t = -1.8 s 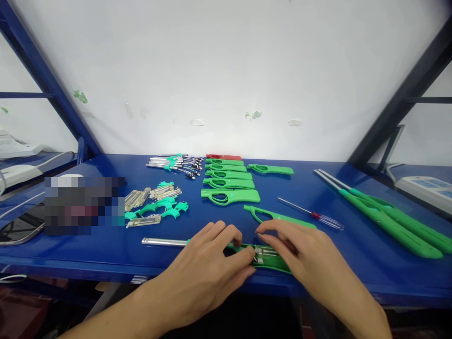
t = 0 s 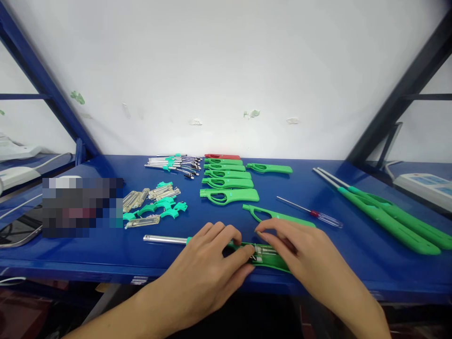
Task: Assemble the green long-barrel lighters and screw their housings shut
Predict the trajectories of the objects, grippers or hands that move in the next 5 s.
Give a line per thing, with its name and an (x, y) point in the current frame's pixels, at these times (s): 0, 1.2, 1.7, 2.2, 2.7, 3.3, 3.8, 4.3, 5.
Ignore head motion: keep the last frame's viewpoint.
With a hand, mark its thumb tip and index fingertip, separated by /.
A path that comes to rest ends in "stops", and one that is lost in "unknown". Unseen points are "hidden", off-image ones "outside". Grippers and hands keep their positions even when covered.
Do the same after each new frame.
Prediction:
green housing cover half: (278, 218) (280, 220) (279, 224) (269, 238) (261, 255) (258, 254) (264, 238) (263, 242) (255, 255)
left hand: (249, 259)/(256, 252) (248, 263)/(254, 252) (213, 237)/(231, 237) (204, 235)/(217, 230) (203, 237)/(219, 230) (208, 242)/(222, 240) (209, 243)/(224, 230) (215, 255)/(229, 251) (210, 249)/(227, 239)
right hand: (265, 232)/(256, 232) (287, 220)/(284, 208) (287, 228)/(279, 218) (282, 247)/(274, 231) (274, 266)/(264, 248) (268, 265)/(256, 255) (280, 251)/(272, 239) (277, 254)/(268, 241) (267, 266)/(256, 258)

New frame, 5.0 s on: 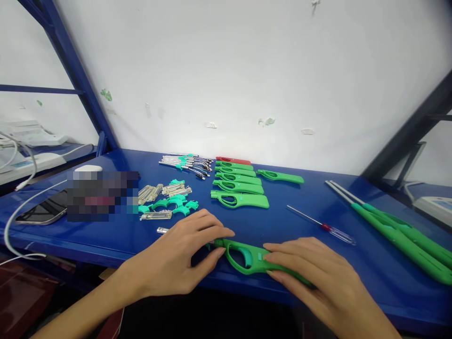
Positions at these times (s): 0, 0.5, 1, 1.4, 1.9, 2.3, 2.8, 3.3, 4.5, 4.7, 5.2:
green long-barrel lighter body: (242, 256) (242, 257) (242, 258) (242, 258) (241, 257) (245, 257) (252, 269) (250, 271) (243, 251) (247, 245) (253, 251)
green housing cover half: (264, 260) (264, 260) (263, 260) (264, 260) (264, 261) (268, 262) (274, 278) (273, 280) (262, 260) (272, 257) (275, 258)
left hand: (221, 248)/(238, 241) (221, 249)/(236, 246) (228, 262)/(236, 249) (231, 262)/(235, 252) (209, 249)/(224, 235) (215, 243)/(221, 241) (220, 254)/(238, 247) (219, 251)/(237, 243) (215, 235)/(211, 239) (227, 234)/(216, 237) (226, 242)/(217, 245)
right hand: (276, 272)/(266, 263) (274, 272)/(264, 262) (276, 275)/(259, 256) (273, 274)/(256, 259) (273, 274)/(257, 255) (274, 273)/(261, 249) (270, 288)/(260, 254) (265, 289)/(256, 255) (266, 270)/(256, 244) (271, 268)/(262, 251) (267, 260)/(270, 286)

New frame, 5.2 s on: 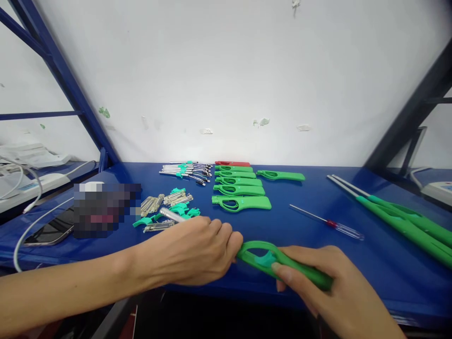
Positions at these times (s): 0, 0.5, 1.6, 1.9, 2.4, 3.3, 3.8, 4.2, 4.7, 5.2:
green long-barrel lighter body: (257, 255) (251, 272) (244, 256) (243, 257) (242, 250) (245, 249) (243, 251) stops
green housing cover half: (280, 262) (272, 276) (268, 262) (268, 261) (268, 255) (269, 251) (266, 252) stops
left hand: (230, 248)/(221, 253) (215, 282)/(218, 275) (237, 256)/(230, 249) (236, 259)/(230, 251) (236, 254)/(235, 242) (227, 246)/(239, 238) (172, 205)/(179, 207) (174, 208)/(179, 216) (175, 211)/(177, 220) (183, 204)/(183, 209)
right hand: (271, 265)/(278, 291) (282, 295)/(271, 272) (278, 270)/(266, 256) (278, 269)/(266, 255) (286, 264)/(272, 250) (279, 261)/(270, 249) stops

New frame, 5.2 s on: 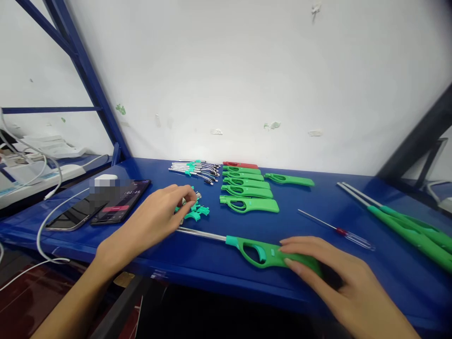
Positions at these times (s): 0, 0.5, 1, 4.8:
left hand: (193, 201)/(193, 206) (260, 244)/(280, 242) (250, 241)/(261, 247) (327, 265)/(355, 245)
right hand: (289, 261)/(281, 252) (310, 249)/(303, 246) (296, 256)/(285, 252) unknown

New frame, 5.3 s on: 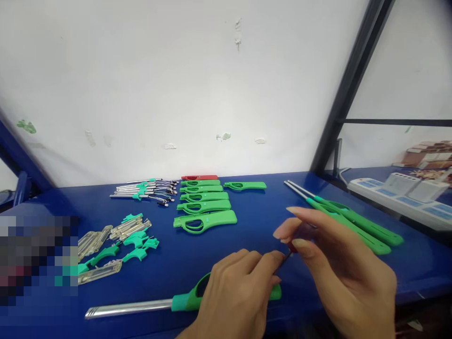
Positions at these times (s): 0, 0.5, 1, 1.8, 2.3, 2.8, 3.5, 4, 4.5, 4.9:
green long-barrel lighter body: (201, 296) (204, 288) (206, 286) (218, 288) (213, 294) stops
small screwdriver with red and clear handle: (293, 248) (294, 244) (293, 253) (285, 255) (271, 261) (270, 256) (270, 267) (268, 259) (269, 256) (270, 263)
left hand: (270, 271)/(285, 257) (272, 277)/(285, 269) (277, 271)/(283, 273) (236, 298)/(249, 274) (232, 302)/(239, 274) stops
right hand: (292, 241)/(294, 212) (291, 231)/(292, 201) (295, 244)/(292, 224) (274, 250)/(288, 222) (271, 255)/(272, 234) (278, 249)/(273, 222) (270, 255)/(277, 229) (272, 248)/(270, 223) (282, 244)/(272, 223) (284, 252)/(273, 231)

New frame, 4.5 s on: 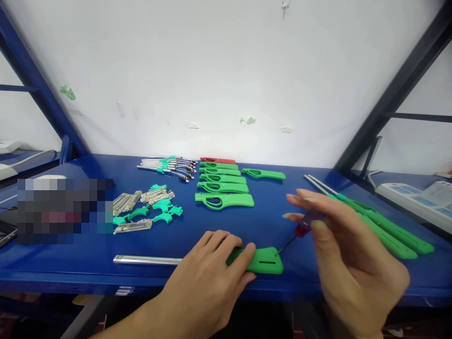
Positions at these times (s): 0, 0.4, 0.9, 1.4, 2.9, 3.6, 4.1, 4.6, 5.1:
small screwdriver with red and clear handle: (299, 232) (299, 237) (298, 239) (300, 241) (298, 234) (302, 241) (298, 239) (299, 241) hidden
right hand: (311, 224)/(309, 202) (313, 231)/(312, 208) (293, 235)/(308, 211) (294, 233)/(314, 208) (307, 229)/(309, 206) (295, 232)/(314, 217) (296, 236)/(308, 209) (291, 234)/(304, 227) unknown

